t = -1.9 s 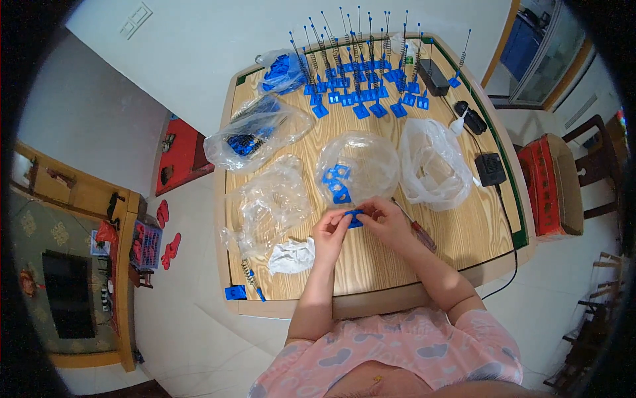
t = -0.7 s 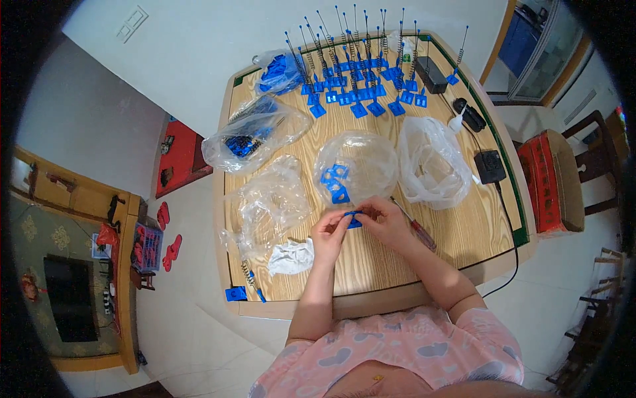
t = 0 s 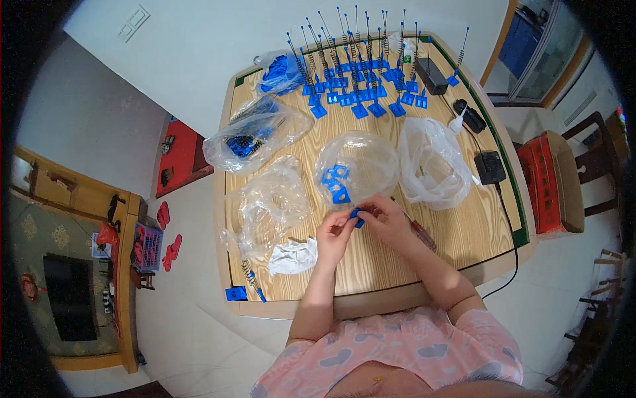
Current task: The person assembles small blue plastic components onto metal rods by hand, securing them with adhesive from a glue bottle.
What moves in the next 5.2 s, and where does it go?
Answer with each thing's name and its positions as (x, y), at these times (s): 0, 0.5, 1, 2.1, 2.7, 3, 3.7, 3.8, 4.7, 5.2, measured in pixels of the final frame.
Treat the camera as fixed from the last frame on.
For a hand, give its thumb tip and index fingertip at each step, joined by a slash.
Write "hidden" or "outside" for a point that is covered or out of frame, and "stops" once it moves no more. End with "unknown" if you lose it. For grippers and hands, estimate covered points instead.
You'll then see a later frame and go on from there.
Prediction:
left hand: (353, 221)/(349, 209) (349, 219)/(340, 215) (347, 216)/(339, 216) (347, 218)/(346, 207) (346, 218)/(346, 206) (346, 218)/(347, 206) (346, 218)/(345, 207) (347, 218)/(345, 207) (344, 217)/(346, 208) (341, 216)/(342, 207)

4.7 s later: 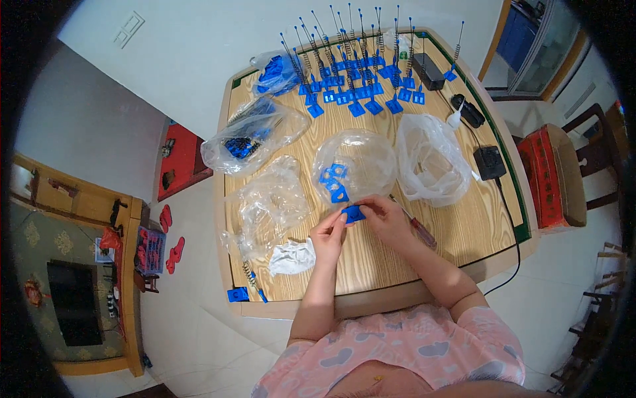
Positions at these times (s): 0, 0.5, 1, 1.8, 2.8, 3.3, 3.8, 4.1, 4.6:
small blue rectangular plastic base plate: (354, 214) (350, 211) (353, 211) (353, 218) (353, 218) (341, 211) (342, 219) stops
left hand: (343, 216)/(344, 208) (339, 215)/(341, 206) (341, 212)/(341, 201) (347, 217)/(346, 211) (348, 218)/(345, 212) (332, 213)/(332, 207) (336, 223)/(333, 211) stops
right hand: (362, 210)/(360, 205) (361, 212)/(361, 204) (363, 211)/(362, 201) (359, 218)/(359, 208) (359, 216)/(359, 208) (354, 217)/(357, 209) (351, 224)/(353, 214) (348, 226)/(351, 216) (352, 221)/(353, 214)

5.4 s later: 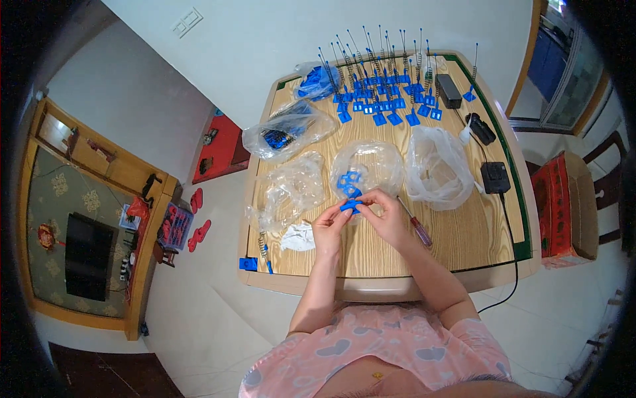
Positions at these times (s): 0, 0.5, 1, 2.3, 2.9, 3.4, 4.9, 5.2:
left hand: (346, 211)/(345, 201) (339, 207)/(340, 201) (339, 205)/(340, 202) (339, 207)/(341, 205) (343, 207)/(344, 205) (345, 207)/(347, 204) (343, 206)/(347, 206) (339, 209)/(346, 214)
right hand: (360, 207)/(362, 200) (369, 195)/(361, 196) (358, 208)/(359, 207) (359, 205)/(357, 199) (359, 210)/(355, 201) (359, 205)/(357, 201) (359, 208)/(357, 201) (363, 203)/(361, 196)

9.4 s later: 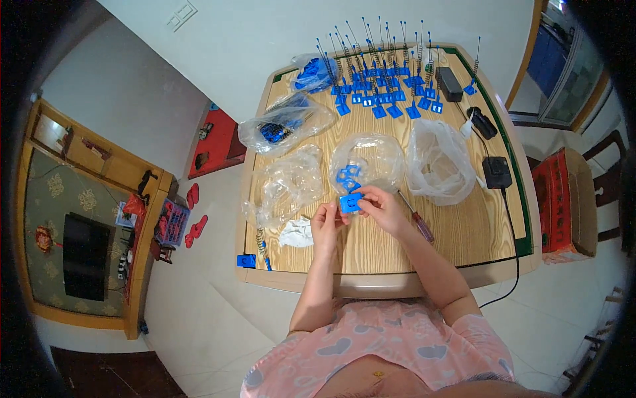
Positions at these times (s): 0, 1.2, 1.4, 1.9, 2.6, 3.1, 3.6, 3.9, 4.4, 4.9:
small blue rectangular plastic base plate: (351, 203) (351, 203) (351, 204) (352, 204) (352, 215) (351, 215) (361, 228) stops
left hand: (331, 203)/(340, 208) (346, 208)/(343, 199) (346, 208)/(343, 199) (347, 207)/(345, 200) (346, 217)/(348, 205) (343, 214)/(345, 199) (340, 224)/(338, 223) (338, 224)/(338, 221) (343, 225)/(342, 224) (381, 174)/(381, 168)
right hand: (360, 203)/(355, 193) (357, 206)/(352, 196) (357, 206)/(353, 197) (358, 203)/(353, 197) (359, 206)/(350, 210) (359, 209)/(350, 207) (370, 224)/(371, 214) (402, 198)/(402, 192) (429, 168)/(431, 165) (434, 172)/(438, 168)

